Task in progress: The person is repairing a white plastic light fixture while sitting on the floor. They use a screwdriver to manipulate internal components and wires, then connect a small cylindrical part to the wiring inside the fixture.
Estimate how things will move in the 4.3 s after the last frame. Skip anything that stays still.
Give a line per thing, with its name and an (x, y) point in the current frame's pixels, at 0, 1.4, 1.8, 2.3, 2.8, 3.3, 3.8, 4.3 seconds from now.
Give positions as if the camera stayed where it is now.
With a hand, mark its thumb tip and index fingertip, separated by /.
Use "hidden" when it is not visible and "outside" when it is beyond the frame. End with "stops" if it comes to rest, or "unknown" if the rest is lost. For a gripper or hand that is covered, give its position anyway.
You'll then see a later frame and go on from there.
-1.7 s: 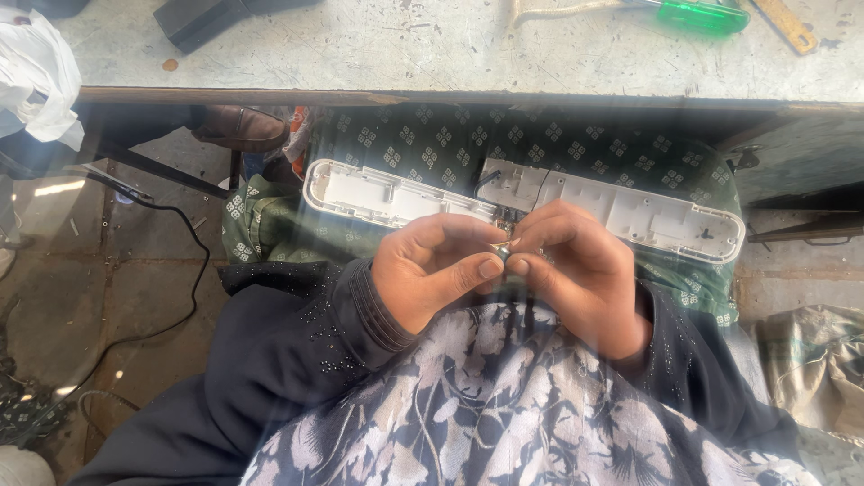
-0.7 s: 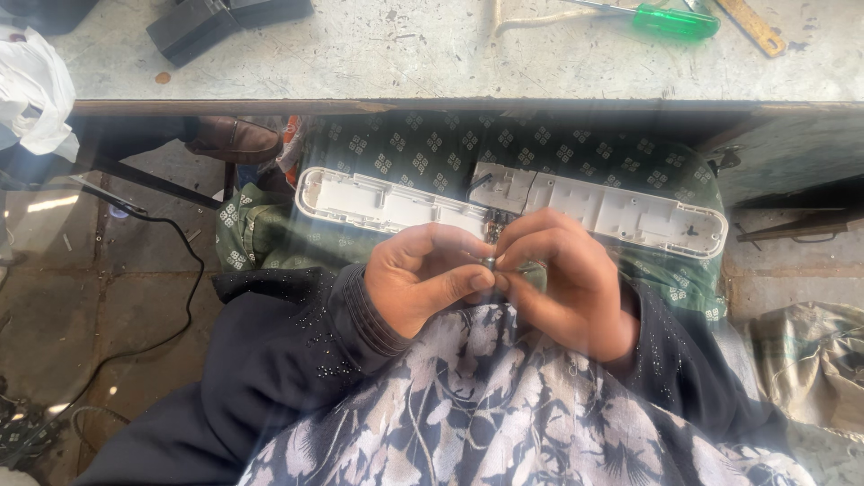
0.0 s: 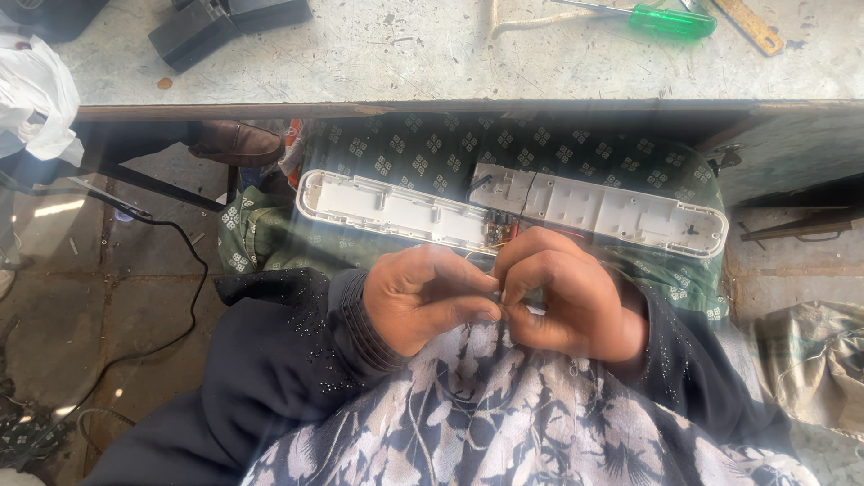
small cylindrical component: (497, 296) (487, 288) (487, 282) (492, 275) (489, 271) (489, 270) (501, 275) (492, 265)
left hand: (479, 314)/(483, 289) (478, 306)/(480, 279) (480, 296)/(481, 279) (480, 290)/(482, 271) (475, 292)/(479, 277) (478, 288)/(483, 268) (487, 286)/(495, 266) (485, 273)/(492, 257)
right hand: (505, 315)/(515, 296) (508, 296)/(508, 278) (505, 293)/(502, 271) (505, 286)/(505, 264) (505, 286)/(502, 261) (513, 276)/(508, 257) (515, 278)/(517, 259) (509, 278)/(515, 264)

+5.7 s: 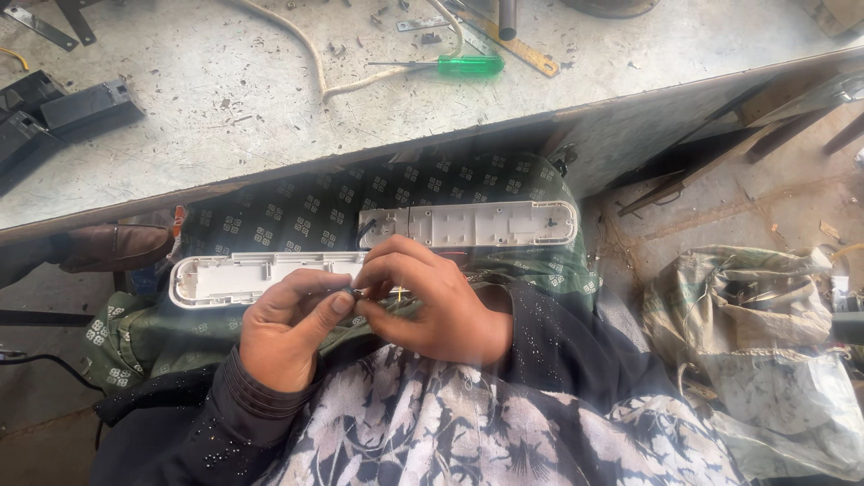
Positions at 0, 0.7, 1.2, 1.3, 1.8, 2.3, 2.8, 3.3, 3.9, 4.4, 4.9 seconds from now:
left hand: (345, 304)/(348, 285) (352, 319)/(359, 304) (349, 304)/(357, 285) (348, 300)/(359, 281) (356, 303)/(363, 279) (328, 283)/(338, 265) (348, 294)/(354, 270) (354, 307)/(350, 287) (359, 311)/(360, 293) (354, 297)/(360, 277) (354, 313)/(353, 291)
right hand: (366, 307)/(364, 284) (370, 313)/(374, 304) (368, 305)/(377, 295) (370, 300)/(375, 294) (376, 295)/(379, 289) (415, 248)/(421, 247) (396, 276)/(380, 271) (368, 296)/(364, 283) (374, 297)/(370, 284) (380, 291)/(373, 278) (367, 301)/(366, 290)

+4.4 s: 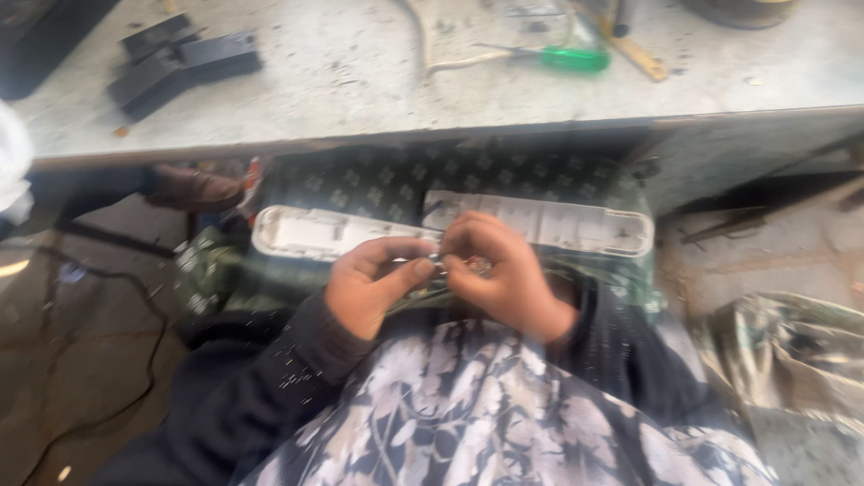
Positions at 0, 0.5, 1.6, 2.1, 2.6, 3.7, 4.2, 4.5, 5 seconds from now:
left hand: (422, 268)/(429, 251) (419, 284)/(422, 263) (426, 277)/(427, 257) (429, 287)/(431, 270) (428, 282)/(430, 267) (428, 277)/(431, 253) (433, 281)/(439, 260) (418, 270)/(415, 253) (414, 270)/(417, 255)

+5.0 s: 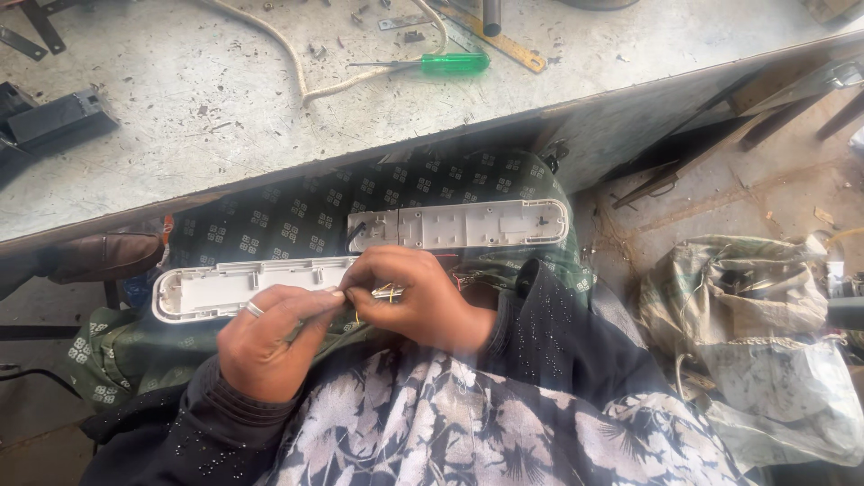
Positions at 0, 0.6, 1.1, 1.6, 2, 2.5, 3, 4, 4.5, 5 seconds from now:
small cylindrical component: (342, 293) (336, 294) (336, 294) (344, 298) (341, 298) (343, 292) (343, 296) (349, 299) (355, 311) (361, 310)
left hand: (333, 307)/(330, 292) (331, 310)/(330, 297) (332, 306)/(326, 290) (336, 311)/(331, 296) (330, 314)/(331, 299) (336, 305)/(330, 290) (339, 311)/(330, 294) (344, 319)/(345, 294) (353, 329)/(340, 311) (354, 332)/(348, 311)
right hand: (354, 297)/(347, 285) (350, 301)/(343, 286) (351, 298)/(341, 285) (354, 297)/(345, 284) (353, 301)/(347, 289) (363, 293)/(356, 283) (362, 298)/(352, 290) (368, 305)/(359, 294) (371, 313)/(363, 300) (376, 311)/(365, 299)

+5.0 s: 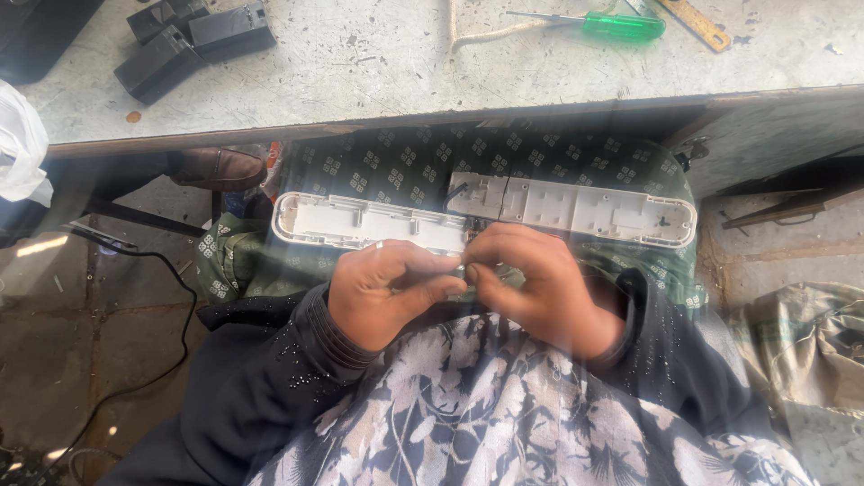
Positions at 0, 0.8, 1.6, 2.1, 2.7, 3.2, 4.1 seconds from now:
small cylindrical component: (462, 270) (447, 269) (457, 248) (450, 257) (440, 257) (447, 267) (434, 255)
left hand: (450, 290)/(449, 268) (440, 285)/(436, 262) (447, 268)/(452, 249) (440, 272)/(439, 251) (432, 276)/(439, 252) (430, 266)/(444, 255) (415, 255)/(425, 243)
right hand: (476, 275)/(469, 261) (461, 278)/(459, 263) (476, 257)/(467, 247) (465, 265)/(466, 251) (460, 267)/(461, 254) (461, 267)/(463, 263) (473, 238)/(457, 241)

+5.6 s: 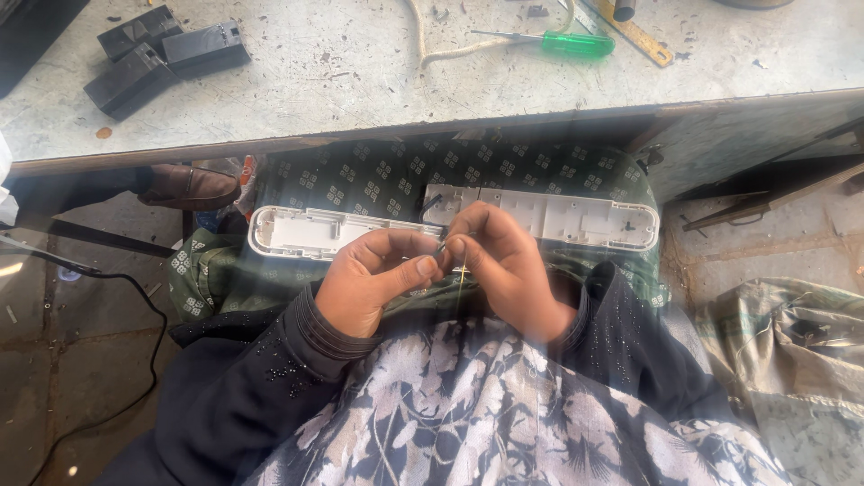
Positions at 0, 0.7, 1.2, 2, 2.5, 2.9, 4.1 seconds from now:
small cylindrical component: (440, 251) (432, 250) (400, 225) hidden hidden hidden hidden
left hand: (424, 265)/(431, 247) (418, 259)/(431, 233) (393, 230)/(396, 216) outside (443, 92)/(463, 54) (345, 263)/(347, 234) (232, 204)/(250, 177)
right hand: (456, 244)/(452, 242) (498, 214)/(494, 212) (492, 184)/(517, 139) (463, 188)/(461, 176) (455, 181)/(458, 165) (448, 204)/(445, 187) (426, 260)/(420, 213)

